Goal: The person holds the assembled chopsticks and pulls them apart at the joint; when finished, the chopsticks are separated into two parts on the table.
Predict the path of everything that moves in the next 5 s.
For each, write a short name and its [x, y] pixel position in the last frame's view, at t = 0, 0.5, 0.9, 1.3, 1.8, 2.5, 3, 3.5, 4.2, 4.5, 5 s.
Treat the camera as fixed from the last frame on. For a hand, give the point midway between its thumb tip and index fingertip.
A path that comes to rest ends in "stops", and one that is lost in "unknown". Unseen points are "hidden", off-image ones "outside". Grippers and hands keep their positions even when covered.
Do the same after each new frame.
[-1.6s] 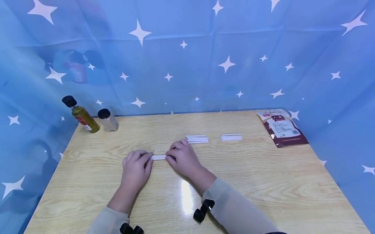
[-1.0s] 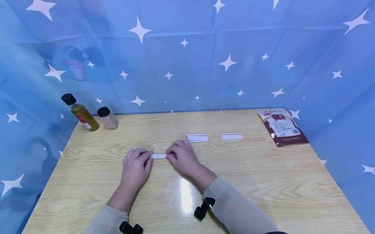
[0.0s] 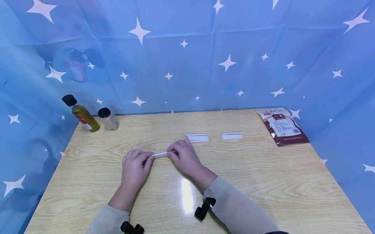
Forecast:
white two-part chopstick: [161, 154] [163, 154] [167, 154] [178, 151] [193, 148] [205, 145] [212, 146] stops
left hand: [158, 156] [161, 156] [165, 155] [177, 152] [191, 148] [203, 145] [212, 146] stops
right hand: [171, 153] [173, 154] [177, 154] [189, 151] [204, 149] [215, 146] [223, 147] stops

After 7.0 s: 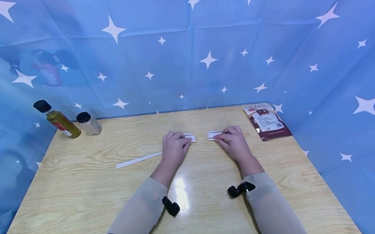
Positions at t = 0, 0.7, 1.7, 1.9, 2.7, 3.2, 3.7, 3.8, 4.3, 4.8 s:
white two-part chopstick: [144, 157] [144, 157] [144, 157] [144, 157] [144, 157] [144, 157] [144, 157] [144, 157] [135, 160] [133, 160]
left hand: [196, 141] [196, 140] [194, 141] [195, 140] [182, 149] [171, 153] [160, 157] [157, 157] [141, 160] [139, 160]
right hand: [220, 139] [220, 138] [220, 137] [220, 137] [206, 141] [191, 146] [179, 146] [177, 146] [159, 153] [155, 154]

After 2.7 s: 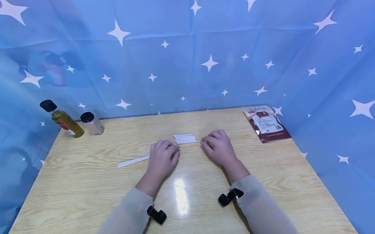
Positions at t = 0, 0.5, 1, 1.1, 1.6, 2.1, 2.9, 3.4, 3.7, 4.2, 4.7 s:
white two-part chopstick: [141, 158] [141, 158] [141, 158] [141, 158] [144, 157] [143, 157] [144, 157] [143, 156] [144, 157] [148, 157] [158, 156]
left hand: [183, 149] [172, 154] [161, 157] [159, 157] [142, 160] [140, 159] [141, 159] [140, 159] [141, 159] [146, 159] [155, 158]
right hand: [206, 142] [192, 146] [180, 147] [178, 147] [160, 153] [156, 154] [157, 156] [158, 154] [158, 156] [163, 155] [172, 155]

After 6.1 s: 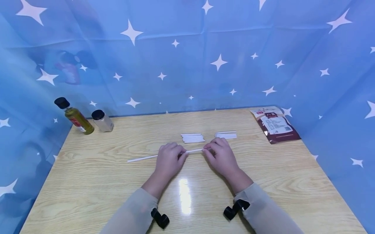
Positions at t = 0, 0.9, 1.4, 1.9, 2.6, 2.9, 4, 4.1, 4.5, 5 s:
white two-part chopstick: [195, 150] [207, 147] [208, 146] [207, 146] [197, 143] [199, 145] [201, 143] stops
left hand: [191, 153] [204, 148] [207, 147] [205, 147] [203, 146] [203, 146] [203, 142] stops
right hand: [208, 150] [221, 147] [220, 146] [218, 147] [222, 145] [223, 146] [227, 141] stops

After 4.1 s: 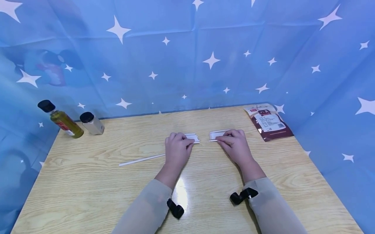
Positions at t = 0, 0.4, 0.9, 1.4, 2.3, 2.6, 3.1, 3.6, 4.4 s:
left hand: [198, 142] [198, 142] [197, 141] [195, 142] [185, 143] [180, 145] [165, 151] [143, 156] [141, 159]
right hand: [222, 140] [223, 139] [224, 139] [224, 139] [209, 138] [195, 140] [175, 150] [164, 154] [165, 153]

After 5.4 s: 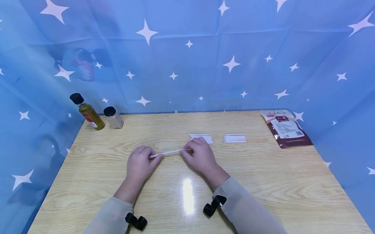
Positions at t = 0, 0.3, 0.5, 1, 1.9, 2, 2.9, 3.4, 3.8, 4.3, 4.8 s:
white two-part chopstick: [170, 153] [174, 152] [179, 152] [193, 150] [212, 150] [215, 150] [215, 150] [215, 151] [215, 151] [215, 152] [205, 149]
left hand: [162, 157] [167, 157] [172, 155] [187, 153] [204, 152] [206, 152] [212, 151] [212, 151] [212, 152] [212, 153] [208, 150]
right hand: [186, 151] [190, 151] [195, 150] [210, 150] [229, 151] [231, 151] [228, 152] [228, 152] [228, 153] [228, 153] [233, 149]

